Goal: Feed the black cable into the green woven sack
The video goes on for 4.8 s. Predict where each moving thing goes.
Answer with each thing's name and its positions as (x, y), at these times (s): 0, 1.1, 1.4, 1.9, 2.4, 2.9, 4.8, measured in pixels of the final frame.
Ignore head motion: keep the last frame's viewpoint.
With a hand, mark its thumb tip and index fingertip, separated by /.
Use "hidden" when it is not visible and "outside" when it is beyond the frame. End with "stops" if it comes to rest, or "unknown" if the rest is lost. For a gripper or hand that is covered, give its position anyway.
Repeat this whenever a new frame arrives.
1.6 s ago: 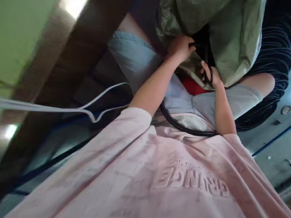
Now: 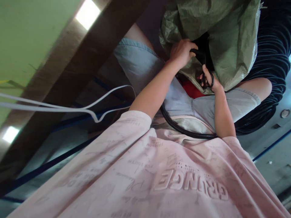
left hand: (199, 51)/(200, 50) (197, 45)/(193, 55) (196, 51)/(197, 53) (195, 49)/(191, 57) (197, 46)/(195, 58) (199, 47)/(200, 52) (201, 47)/(200, 49)
right hand: (204, 63)/(201, 78) (201, 65)/(202, 79) (201, 65)/(201, 79) (200, 66)/(200, 78) (200, 67)/(200, 75) (200, 67)/(200, 76) (206, 63)/(200, 76)

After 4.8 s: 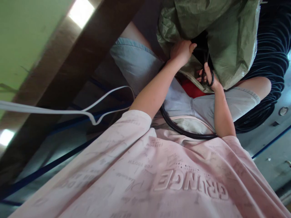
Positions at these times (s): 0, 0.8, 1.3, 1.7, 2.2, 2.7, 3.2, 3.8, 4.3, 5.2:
left hand: (199, 45)/(199, 47) (197, 45)/(198, 51) (200, 49)/(202, 54) (198, 43)/(193, 53) (193, 46)/(191, 54) (193, 45)/(191, 56) (194, 47)/(192, 54) (194, 54)/(196, 52) (194, 57)/(196, 53) (196, 57)/(198, 52)
right hand: (205, 61)/(199, 75) (201, 62)/(198, 74) (204, 62)/(199, 76) (203, 62)/(199, 76) (201, 63)/(199, 76) (201, 62)/(199, 76) (200, 64)/(202, 79) (200, 63)/(200, 77) (199, 65)/(201, 77) (198, 67)/(201, 77)

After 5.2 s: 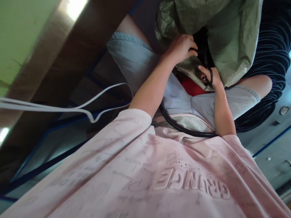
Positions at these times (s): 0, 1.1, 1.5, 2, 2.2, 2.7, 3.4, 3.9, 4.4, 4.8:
left hand: (196, 54)/(199, 49) (195, 52)/(197, 51) (194, 53)/(197, 51) (194, 45)/(193, 49) (192, 44)/(193, 48) (191, 42)/(193, 46) (192, 41)/(192, 47) (192, 41)/(192, 46) (195, 47)/(196, 52) (197, 53)/(198, 50)
right hand: (198, 65)/(201, 75) (198, 64)/(200, 76) (200, 63)/(201, 77) (202, 60)/(201, 76) (201, 61)/(201, 77) (201, 61)/(200, 77) (202, 60)/(200, 78) (202, 61)/(200, 78) (203, 61)/(201, 78) (205, 58)/(203, 76)

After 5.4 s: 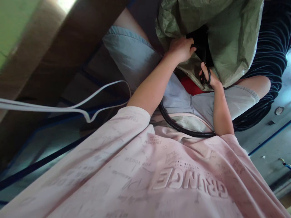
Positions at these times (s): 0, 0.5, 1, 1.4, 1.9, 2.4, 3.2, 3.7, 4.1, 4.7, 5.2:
left hand: (194, 49)/(192, 46) (198, 60)/(195, 58) (198, 51)/(195, 51) (197, 58)/(197, 56) (196, 52)/(191, 51) (198, 57)/(199, 56) (193, 55)/(189, 49) (194, 54)/(188, 49) (193, 55)/(188, 50) (194, 60)/(193, 55) (192, 59)/(194, 50)
right hand: (202, 61)/(200, 76) (211, 54)/(200, 68) (205, 58)/(198, 71) (205, 59)/(199, 72) (203, 60)/(200, 73) (201, 62)/(202, 76) (198, 65)/(201, 77) (197, 66)/(199, 77) (197, 66)/(200, 78) (197, 66)/(199, 76) (198, 69)/(201, 78)

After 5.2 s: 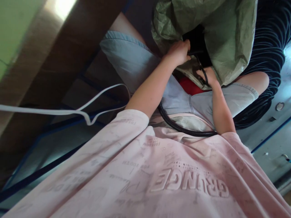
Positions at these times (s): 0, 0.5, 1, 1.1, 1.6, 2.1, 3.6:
left hand: (188, 59)/(190, 49) (189, 60)/(190, 58) (191, 58)/(189, 58) (190, 59)/(190, 53) (190, 57)/(190, 55) (190, 56)/(189, 57) (190, 50)/(189, 56)

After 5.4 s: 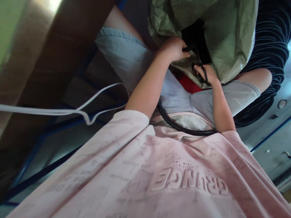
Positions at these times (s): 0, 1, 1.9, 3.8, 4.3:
bunch of black cable strands: (174, 125) (172, 125) (172, 119) (175, 121) (175, 121)
left hand: (189, 56)/(185, 54) (190, 57)/(192, 51) (192, 50)/(194, 46) (191, 54)/(197, 49) (192, 54)/(197, 48)
right hand: (193, 65)/(196, 74) (198, 64)/(197, 72) (197, 65)/(198, 75) (198, 59)/(198, 74) unknown

